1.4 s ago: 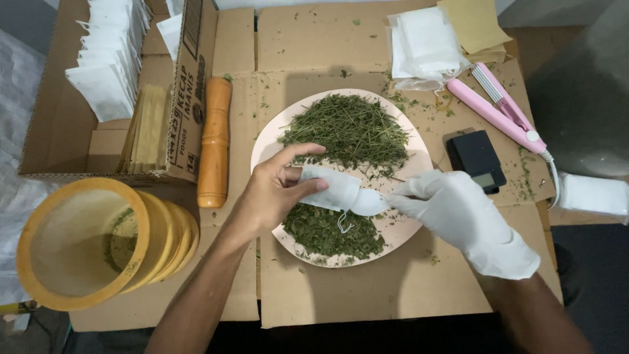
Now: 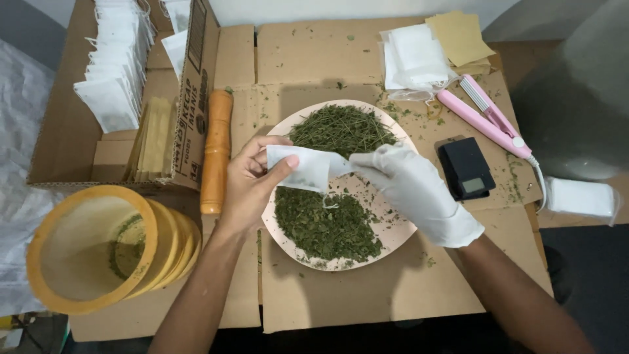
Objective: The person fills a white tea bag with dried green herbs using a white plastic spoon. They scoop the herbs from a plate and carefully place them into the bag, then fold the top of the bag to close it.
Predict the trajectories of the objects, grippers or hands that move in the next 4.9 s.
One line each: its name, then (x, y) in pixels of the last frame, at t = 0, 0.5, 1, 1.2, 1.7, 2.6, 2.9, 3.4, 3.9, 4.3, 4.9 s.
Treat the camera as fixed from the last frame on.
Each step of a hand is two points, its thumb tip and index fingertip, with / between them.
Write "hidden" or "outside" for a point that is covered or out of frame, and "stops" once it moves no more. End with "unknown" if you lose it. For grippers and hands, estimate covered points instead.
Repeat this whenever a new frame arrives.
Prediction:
white drawstring tea bag: (300, 168) (313, 169) (347, 160) (349, 165) (340, 159) (343, 166) (333, 188) (326, 181) (332, 166) (316, 151) (321, 159)
white plastic spoon: (346, 166) (357, 172) hidden hidden hidden hidden hidden hidden hidden (356, 178) (375, 181)
left hand: (297, 160)/(290, 138) (312, 165)/(298, 141) (336, 163)/(336, 155) (338, 175)/(338, 169) (327, 168)/(330, 162) (347, 187)/(343, 161) (339, 183)/(341, 170) (336, 171)/(328, 163) (337, 176)/(328, 151) (331, 162)/(330, 144) (335, 177)/(334, 166)
right hand: (362, 171)/(345, 162) (338, 182)/(336, 168) (357, 156)/(359, 144) (359, 157)/(363, 150) (343, 190)/(349, 163) (355, 195)/(358, 181) (347, 212)/(346, 196) (347, 202)/(345, 189) (343, 194)/(348, 180) (360, 192)/(359, 167) (478, 174)/(486, 161)

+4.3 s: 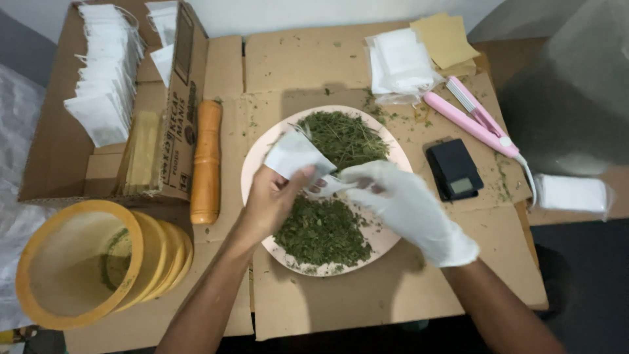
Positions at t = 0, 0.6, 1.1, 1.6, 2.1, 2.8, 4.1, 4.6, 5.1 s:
white drawstring tea bag: (299, 159) (305, 167) (318, 176) (327, 170) (328, 160) (331, 163) (335, 171) (335, 176) (337, 188)
white plastic spoon: (339, 185) (364, 186) stops
left hand: (314, 169)/(313, 152) (319, 184)/(318, 173) (329, 198)/(326, 168) (327, 187)/(319, 178) (321, 179)/(322, 179) (320, 178)/(321, 184) (326, 193)/(327, 190) (329, 195)/(323, 191) (336, 206)/(325, 165)
right hand: (345, 198)/(343, 173) (465, 174)/(472, 161) (401, 175)/(381, 151) (342, 171)/(345, 161) (333, 182)/(340, 185) (336, 172)/(342, 188) (333, 201)/(335, 189) (329, 201)/(332, 186) (332, 179)/(334, 163)

